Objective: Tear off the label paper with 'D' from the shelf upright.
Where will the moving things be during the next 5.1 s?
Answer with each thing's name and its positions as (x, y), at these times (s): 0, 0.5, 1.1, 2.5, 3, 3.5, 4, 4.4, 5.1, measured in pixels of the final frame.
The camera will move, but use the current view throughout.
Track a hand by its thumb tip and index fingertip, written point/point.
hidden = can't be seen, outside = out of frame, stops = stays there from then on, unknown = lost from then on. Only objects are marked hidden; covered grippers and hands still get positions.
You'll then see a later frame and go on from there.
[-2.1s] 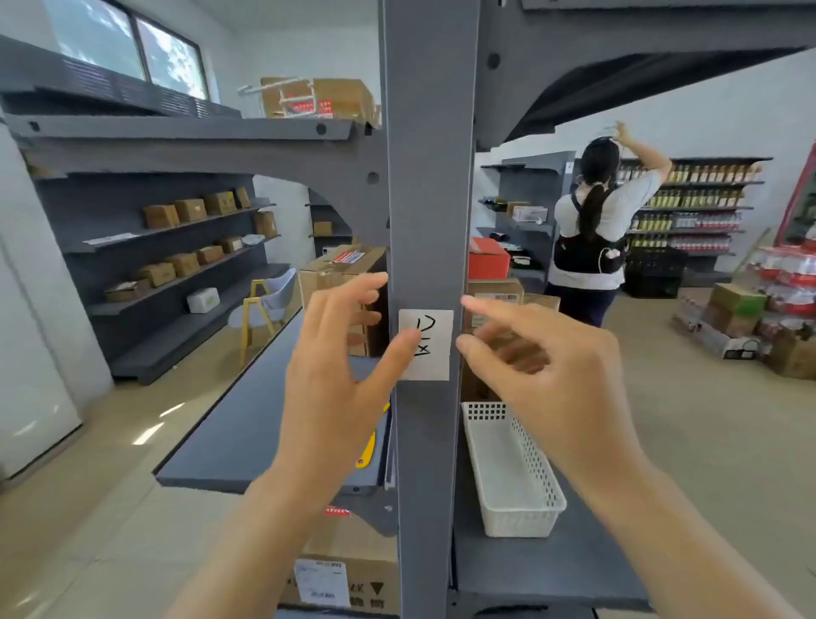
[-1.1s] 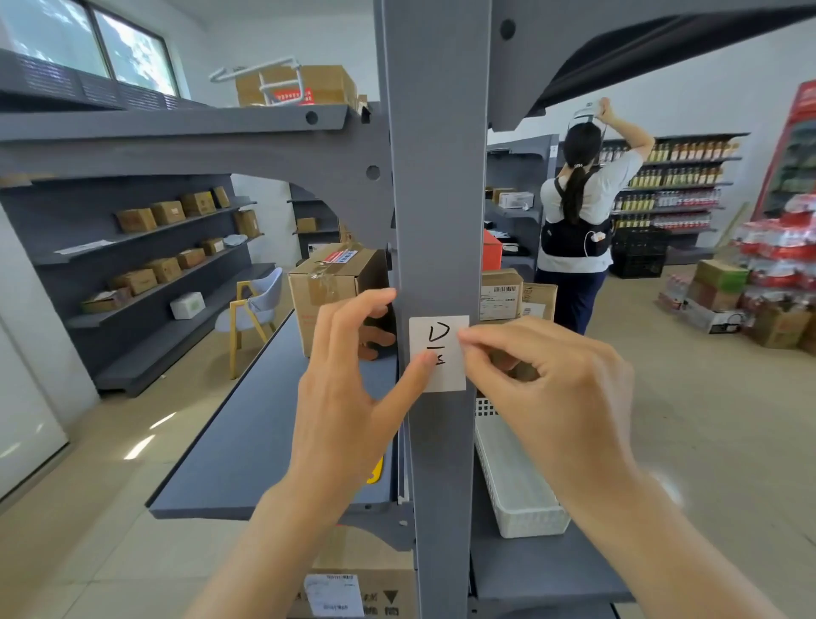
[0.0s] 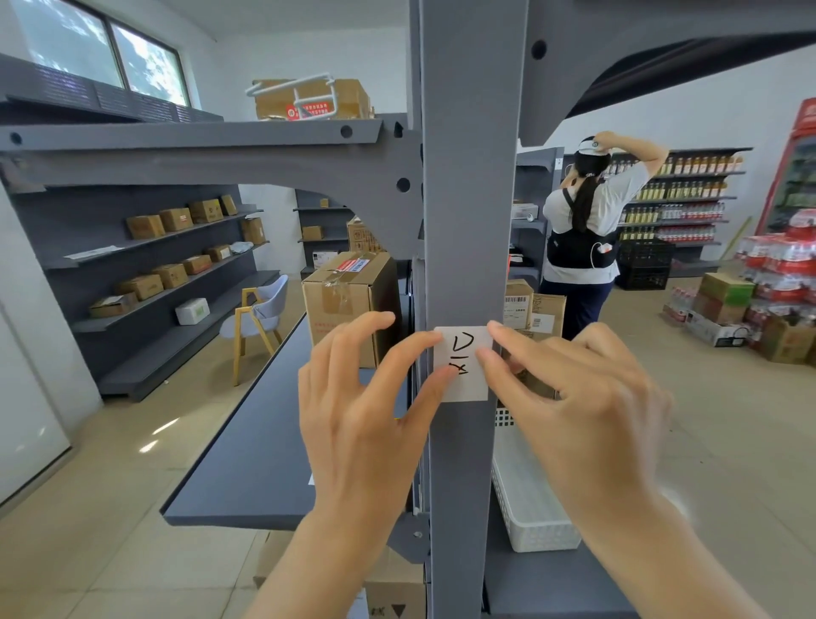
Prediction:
left hand: (449, 363)/(424, 333) (448, 364)/(425, 334) (449, 365)/(425, 331) (450, 366)/(427, 331) (450, 362)/(433, 329) (448, 366)/(433, 330) (449, 367)/(441, 329) (439, 370)/(444, 333) (438, 365)/(442, 326)
right hand: (499, 342)/(499, 332) (502, 341)/(500, 337) (511, 340)/(510, 330) (498, 351)/(503, 331) (482, 361)/(482, 353) (498, 332)/(495, 332) (468, 362)/(468, 365) (514, 318)/(503, 329) (515, 333)/(514, 349)

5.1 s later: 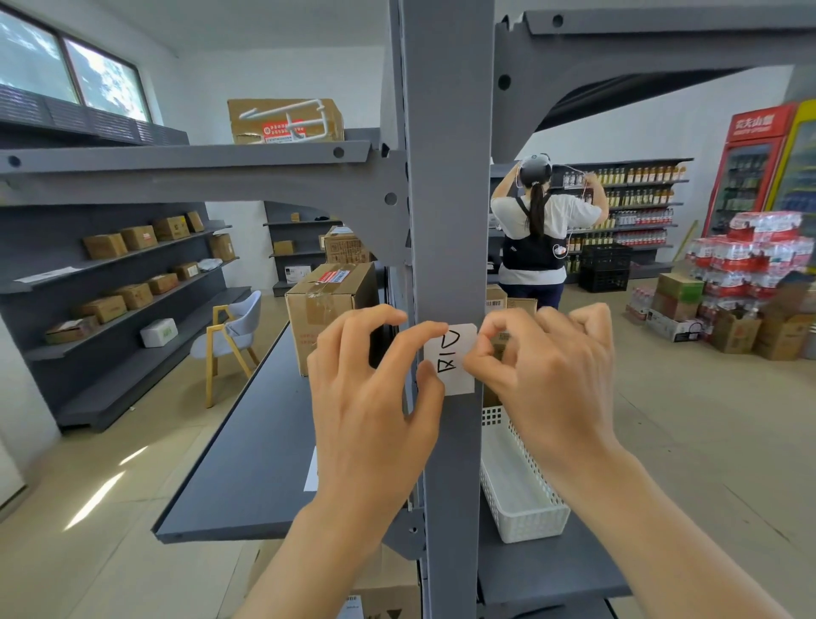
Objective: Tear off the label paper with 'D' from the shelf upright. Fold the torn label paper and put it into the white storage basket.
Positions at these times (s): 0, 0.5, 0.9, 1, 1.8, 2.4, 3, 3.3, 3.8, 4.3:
white paper label marked 'D': (450, 360) (450, 360) (451, 360) (452, 361) (461, 372) (540, 377) (593, 391) (581, 405) (570, 412) (521, 470)
left hand: (427, 361)/(430, 324) (422, 362)/(427, 328) (427, 360)/(438, 323) (431, 352)/(442, 313) (462, 363)/(432, 300) (512, 375)/(511, 369) (584, 396)/(588, 381) (555, 399)/(591, 393) (566, 406)/(570, 396) (509, 456)/(505, 440)
right hand: (495, 328)/(495, 343) (490, 317)/(486, 335) (481, 323)/(487, 341) (475, 328)/(484, 346) (471, 352)/(476, 343) (542, 373)/(533, 341) (588, 391)/(582, 368) (609, 392)/(591, 402) (571, 409)/(573, 408) (530, 457)/(521, 450)

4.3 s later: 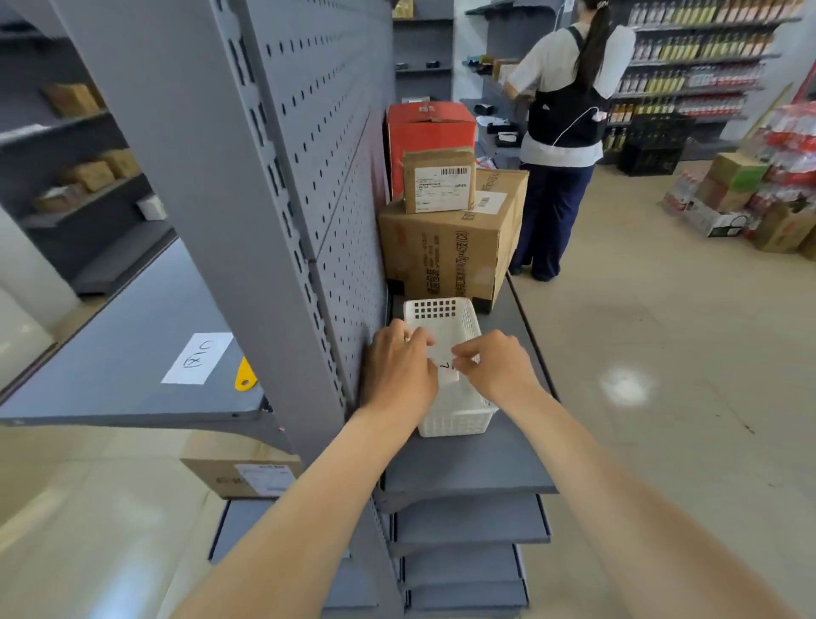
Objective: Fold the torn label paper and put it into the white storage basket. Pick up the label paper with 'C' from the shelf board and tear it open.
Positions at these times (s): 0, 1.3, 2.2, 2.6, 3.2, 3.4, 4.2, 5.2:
white paper label marked 'C': (198, 359) (198, 359) (204, 361) (128, 358) (17, 405) (50, 411) (57, 458) (11, 408)
left hand: (427, 355)/(429, 338) (142, 344)/(157, 314) (188, 363)/(197, 339) (82, 331)/(95, 312) outside outside (15, 387)/outside (33, 338)/(20, 370)
right hand: (459, 356)/(453, 348) (168, 326)/(183, 290) (188, 346)/(220, 325) (111, 348)/(121, 337) outside/(10, 345) outside outside outside

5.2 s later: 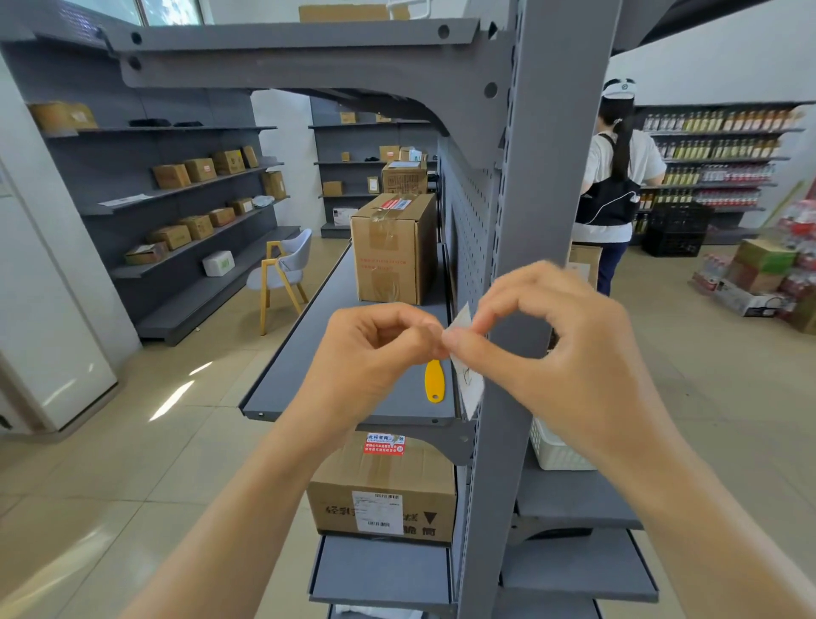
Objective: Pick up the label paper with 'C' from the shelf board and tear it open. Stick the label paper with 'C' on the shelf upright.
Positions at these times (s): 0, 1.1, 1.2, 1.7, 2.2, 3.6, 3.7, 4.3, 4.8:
white paper label marked 'C': (467, 361) (587, 262) (580, 277) (693, 304) (690, 363) (532, 295) (526, 291) (534, 285) (531, 281)
blank white label backing paper: hidden (365, 281) (374, 284) (639, 306) (586, 365) hidden hidden hidden hidden
left hand: (434, 329)/(450, 344) (346, 262)/(381, 253) (345, 253)/(381, 250) (607, 289)/(620, 312) (576, 355)/(577, 362) (525, 251)/(520, 250) (515, 247)/(510, 246) (523, 243)/(476, 246) (522, 233)/(497, 227)
right hand: (446, 337)/(467, 333) (641, 263)/(631, 300) (642, 270)/(626, 308) (747, 298)/(732, 334) (722, 351)/(718, 379) (551, 258)/(549, 271) (546, 251)/(544, 268) (554, 246)/(558, 266) (547, 233)/(572, 240)

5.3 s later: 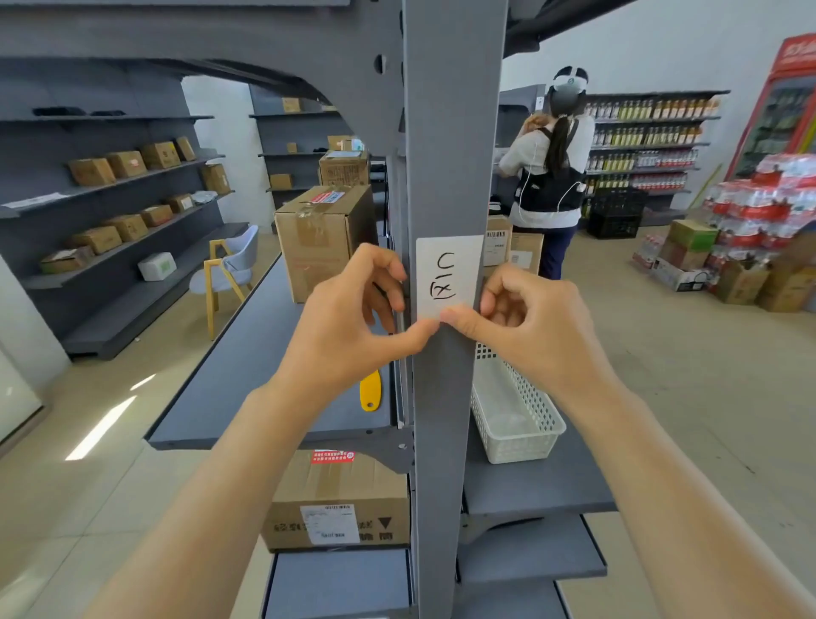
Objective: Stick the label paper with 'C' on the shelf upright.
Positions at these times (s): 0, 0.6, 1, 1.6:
left hand: (440, 323)/(403, 280) (445, 285)/(403, 262) (428, 258)/(395, 247) (440, 312)/(403, 273)
right hand: (445, 309)/(493, 315) (450, 269)/(486, 277) (443, 257)/(486, 254) (436, 308)/(485, 289)

